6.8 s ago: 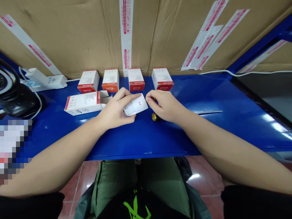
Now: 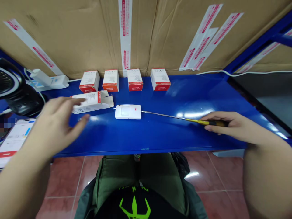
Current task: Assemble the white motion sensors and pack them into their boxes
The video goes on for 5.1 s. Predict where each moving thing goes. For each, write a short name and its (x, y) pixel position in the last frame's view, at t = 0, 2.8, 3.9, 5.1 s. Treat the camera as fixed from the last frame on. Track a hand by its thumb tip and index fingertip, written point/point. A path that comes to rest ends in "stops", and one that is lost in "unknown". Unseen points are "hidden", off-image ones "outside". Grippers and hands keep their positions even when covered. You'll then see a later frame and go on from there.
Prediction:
white motion sensor: (128, 112) (129, 114) (130, 113) (122, 113)
red and white sensor box: (90, 102) (90, 102) (90, 102) (110, 91)
yellow and black screwdriver: (197, 121) (188, 111) hidden (191, 109)
left hand: (95, 115)/(96, 103) (135, 119)/(140, 112) (136, 120)/(139, 110) (113, 102)/(113, 79)
right hand: (199, 127)/(199, 124) (193, 108)/(199, 108) unknown

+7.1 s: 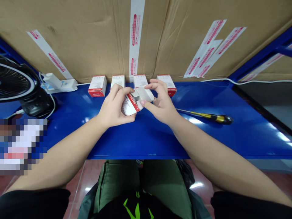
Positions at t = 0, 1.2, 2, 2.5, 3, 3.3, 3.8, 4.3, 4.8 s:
red and white sensor box: (132, 103) (135, 107) hidden hidden (196, 88) stops
red and white sensor box: (98, 86) (98, 86) (98, 86) (98, 86) (98, 86) (98, 86) (99, 87) (101, 95) (102, 105)
left hand: (134, 112)/(133, 91) (137, 121)/(137, 91) (104, 93)/(102, 87) (104, 93)/(101, 85) (105, 93)/(98, 83) (103, 94)/(97, 84) (93, 88)/(96, 86) unknown
right hand: (139, 104)/(143, 90) (139, 122)/(134, 115) unknown

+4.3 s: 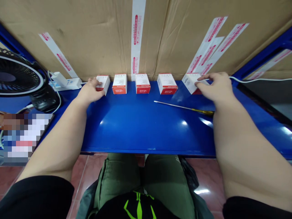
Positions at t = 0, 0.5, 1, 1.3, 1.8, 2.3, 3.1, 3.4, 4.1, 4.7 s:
red and white sensor box: (103, 90) (104, 99) (135, 110) (138, 108) (137, 101) (140, 100) (136, 98) (140, 101) (139, 100) (135, 100)
clear plastic bag: hidden hidden hidden hidden hidden hidden hidden hidden (149, 101) (156, 96)

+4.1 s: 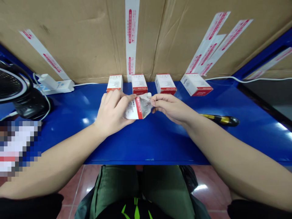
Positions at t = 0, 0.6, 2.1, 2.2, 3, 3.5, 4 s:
red and white sensor box: (135, 108) (130, 108) (88, 91) (87, 91) (83, 92) stops
white motion sensor: hidden (147, 103) (146, 118) (146, 118) (144, 107) (145, 108) (154, 97)
clear plastic bag: (146, 106) (153, 101) (147, 116) (146, 116) (143, 108) (141, 113) (133, 105)
left hand: (137, 112)/(135, 96) (135, 114)/(132, 96) (85, 90)/(92, 91) unknown
right hand: (149, 106)/(152, 107) (157, 94)/(157, 94) (148, 115)/(151, 101) (147, 114)/(150, 100) (141, 121)/(146, 102) (145, 110)/(142, 98) (158, 89)/(158, 86)

